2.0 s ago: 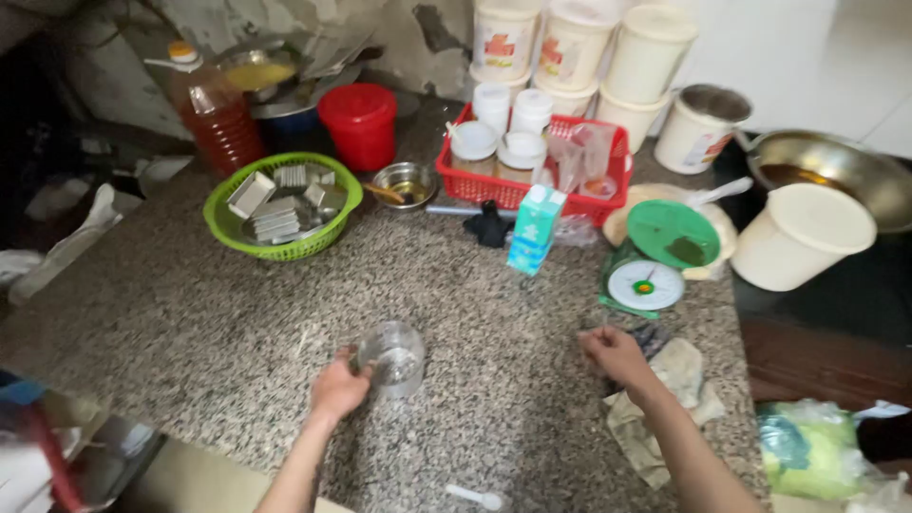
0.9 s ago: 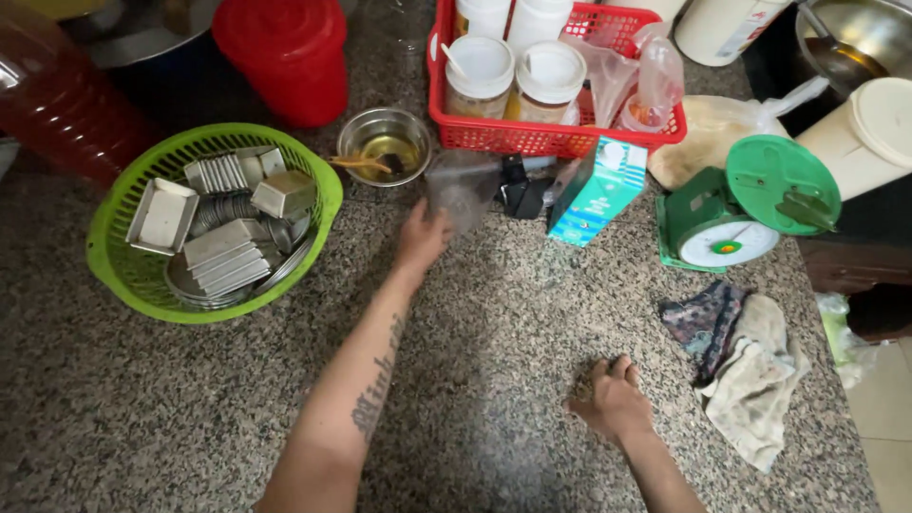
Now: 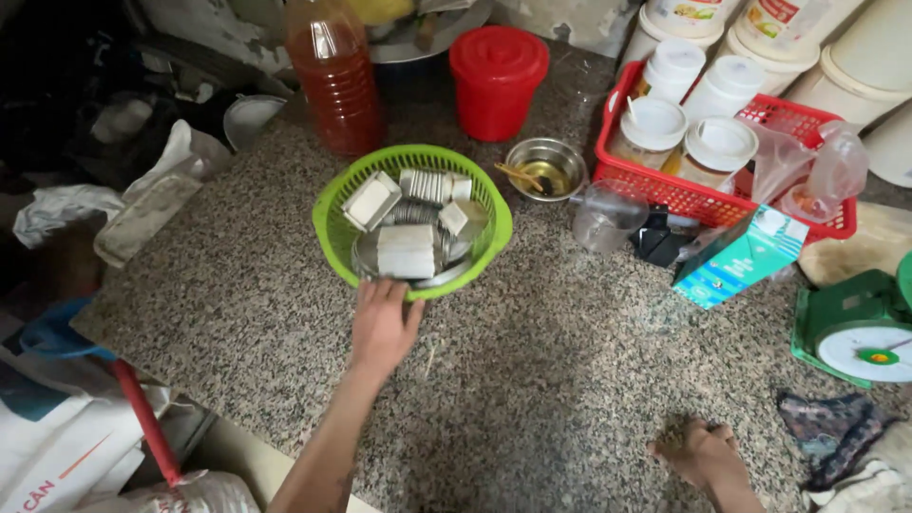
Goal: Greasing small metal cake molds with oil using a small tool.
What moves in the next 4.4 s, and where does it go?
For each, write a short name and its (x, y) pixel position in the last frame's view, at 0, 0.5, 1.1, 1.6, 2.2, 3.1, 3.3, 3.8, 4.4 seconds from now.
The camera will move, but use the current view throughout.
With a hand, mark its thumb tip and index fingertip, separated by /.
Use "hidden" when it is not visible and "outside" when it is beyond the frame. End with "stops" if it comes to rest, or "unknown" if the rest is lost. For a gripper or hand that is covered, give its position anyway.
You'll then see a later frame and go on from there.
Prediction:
green plastic basket of molds: (412, 222) (420, 280) stops
stack of rectangular metal molds: (406, 251) (426, 318) (395, 253) (405, 262) stops
stack of round metal pans: (449, 274) (449, 274) (449, 274) (449, 274) (449, 274) (512, 356) (542, 348) (546, 370) (505, 336)
round metal pan: hidden hidden hidden hidden hidden (533, 371) (587, 380) (603, 377) (580, 373)
left hand: (420, 296)/(407, 289) (421, 347)/(425, 277) (395, 256)/(380, 234) (374, 297)/(355, 297) (404, 308)/(356, 300) (468, 319)/(476, 320) (501, 311)/(511, 315) (523, 326)/(534, 318) (475, 304)/(484, 298)
right hand: (647, 446)/(691, 444) (653, 444)/(701, 423) (652, 443)/(694, 435) (658, 446)/(706, 423) (660, 440)/(698, 426) (599, 348)/(548, 346) (616, 371)/(579, 370) (591, 384)/(588, 371) (663, 349)/(584, 350)

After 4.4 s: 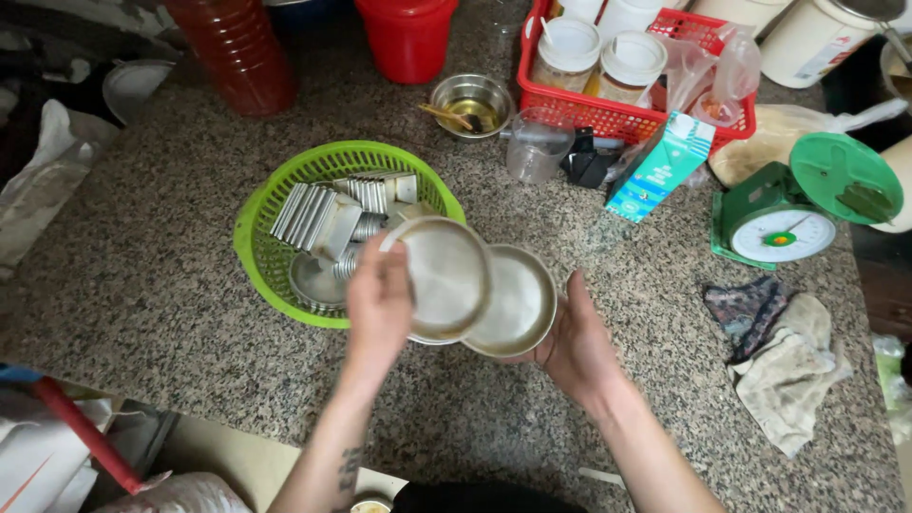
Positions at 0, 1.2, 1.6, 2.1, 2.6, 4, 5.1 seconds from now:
stack of round metal pans: (435, 278) (405, 279) stops
round metal pan: (506, 299) (529, 370) stops
stack of shallow round metal molds: (318, 278) (337, 282) (285, 270) (417, 271) (480, 297) (479, 295) (467, 307)
left hand: (399, 250)/(410, 244) (311, 251)/(302, 262) (255, 253)/(235, 253) (365, 250)/(369, 232) (364, 233)/(369, 216) (467, 273)/(479, 263) (445, 303)/(449, 289)
right hand: (584, 266)/(515, 281) (556, 320)/(569, 309) (549, 306)/(551, 296) (515, 246)/(452, 258) (533, 272)/(470, 255) (529, 268)/(482, 271) (511, 277)/(459, 279)

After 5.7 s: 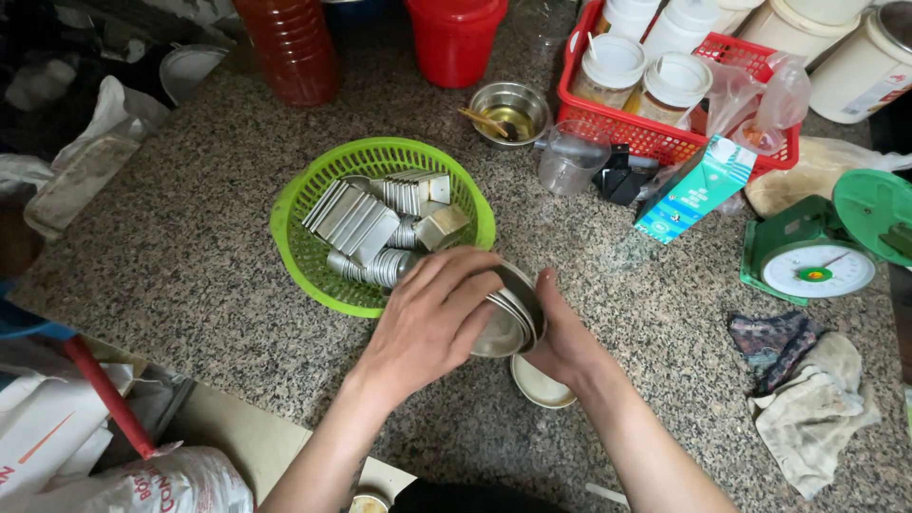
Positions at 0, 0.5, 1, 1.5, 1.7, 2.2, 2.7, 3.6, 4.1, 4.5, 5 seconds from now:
white plastic spoon: (608, 494) (608, 494) (608, 494) (608, 494) (608, 494) (608, 494) (582, 435) (471, 320) (505, 310) (555, 333) (512, 311)
stack of shallow round metal molds: (499, 309) (460, 349) (496, 393) (589, 360) stops
round metal cake mold: hidden hidden (490, 387) (580, 354) (576, 352) (583, 337) (584, 342) (548, 309) (566, 304) (580, 305) (576, 304)
left hand: (492, 299)/(506, 282) (438, 318)/(430, 278) (464, 369)/(461, 362) (552, 351)/(538, 334) (560, 358)/(534, 348) (638, 469)/(624, 449) (587, 467)/(594, 473) (517, 335)/(516, 346) (516, 351)/(514, 337) (586, 379)/(584, 408) (523, 362)/(520, 341)
right hand: (559, 271)/(489, 277) (499, 269)/(427, 304) (555, 342)/(537, 353) (625, 348)/(617, 342) (617, 357)/(609, 343) (648, 313)/(641, 328) (624, 348)/(629, 345) (577, 304)/(571, 294) (599, 308)/(581, 281) (616, 305)/(589, 283) (619, 306)/(585, 287)

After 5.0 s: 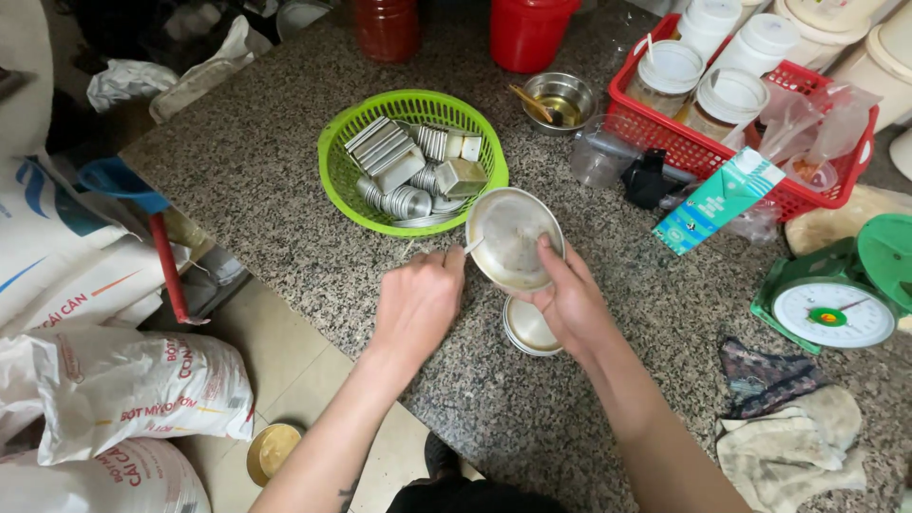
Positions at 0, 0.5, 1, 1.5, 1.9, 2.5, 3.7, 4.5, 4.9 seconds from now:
white plastic spoon: (470, 248) (477, 244) (485, 241) (516, 288) (487, 306) (432, 348) (460, 269) (473, 277) (471, 285)
round metal cake mold: (514, 239) (525, 244) (511, 257) (557, 275) (667, 350) (667, 359) stops
round metal cake mold with stained rim: hidden hidden hidden hidden (549, 315) (549, 315) (524, 268) (496, 249) (495, 242)
left hand: (445, 264)/(451, 252) (473, 281)/(492, 280) (482, 259)/(481, 273) (506, 306)/(520, 305) (484, 323)/(502, 326) (435, 365)/(450, 367) (461, 281)/(475, 282) (464, 294)/(463, 304) (468, 299)/(466, 308)
right hand: (546, 244)/(528, 229) (597, 230)/(535, 215) (577, 234)/(514, 225) (622, 248)/(567, 247) (706, 348)/(709, 352) (631, 314)/(629, 305) (543, 273)/(547, 249) (521, 249)/(514, 233) (523, 245)/(516, 233)

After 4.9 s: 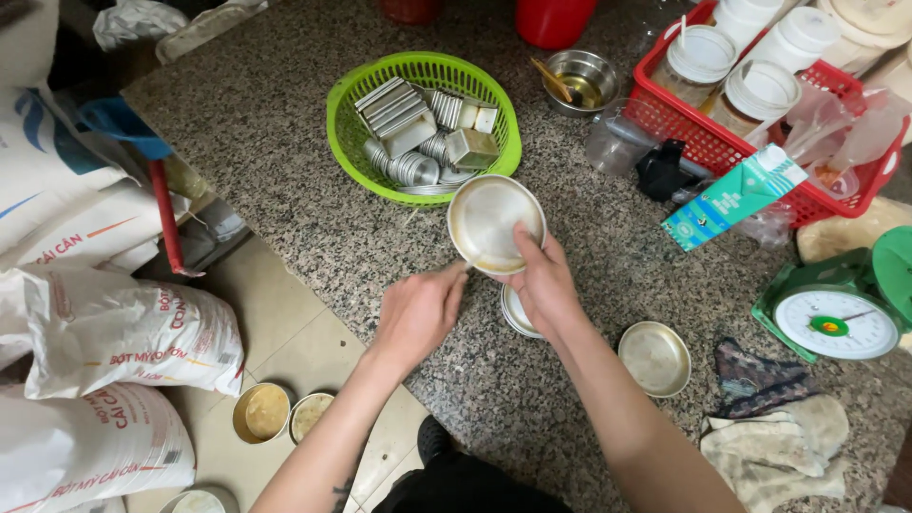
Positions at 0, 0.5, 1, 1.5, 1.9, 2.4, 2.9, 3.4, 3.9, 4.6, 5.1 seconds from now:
white plastic spoon: (467, 265) (452, 257) (458, 260) (438, 241) (457, 252) (488, 273) (503, 270) (456, 234) (388, 228) (412, 265) (443, 278)
round metal cake mold with stained rim: (496, 225) (482, 230) (471, 232) (477, 243) (482, 245) (484, 246) (477, 258) (500, 248) (502, 245) (656, 321) (671, 362)
left hand: (464, 279)/(460, 288) (444, 267)/(443, 280) (445, 282)/(435, 302) (433, 261)/(424, 277) (461, 269)/(451, 285) (476, 307)/(472, 313) (487, 287)/(481, 297) (448, 253)/(458, 255) (392, 246)/(415, 250) (412, 278)/(425, 282) (441, 290)/(454, 295)
right hand: (525, 230)/(518, 218) (507, 229)/(504, 216) (494, 232)/(491, 213) (502, 252)/(507, 230) (496, 271)/(504, 233) (542, 231)/(501, 227) (536, 235)/(493, 239) (563, 223)/(511, 223) (563, 217)/(512, 213) (689, 317)/(693, 313) (695, 347)/(708, 343)

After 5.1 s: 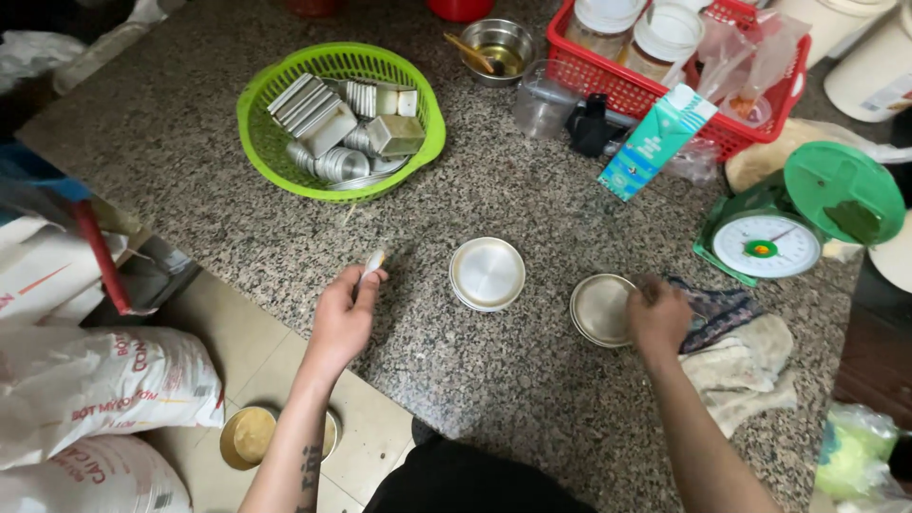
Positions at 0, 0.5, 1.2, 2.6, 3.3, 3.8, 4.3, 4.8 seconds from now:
white plastic spoon: (372, 268) (351, 284) hidden (417, 251) (419, 258) (411, 233) (373, 220) (396, 240)
round silver cake mold: (487, 271) (482, 268) (428, 261) (434, 248) (438, 241) (441, 242) (428, 222) (410, 211)
left hand: (371, 280)/(387, 283) (349, 297)/(366, 297) (431, 276)/(436, 281) (394, 270)/(403, 278) (405, 280)/(408, 290) (396, 254)/(398, 249) (387, 227)/(389, 234) (380, 258)/(385, 268)
right hand: (634, 290)/(647, 284) (512, 263)/(525, 272) (467, 226)/(448, 237) (470, 217)/(467, 203) (467, 227)/(468, 209) (469, 243)/(470, 212) (451, 223)/(455, 215) (438, 216)/(432, 207)

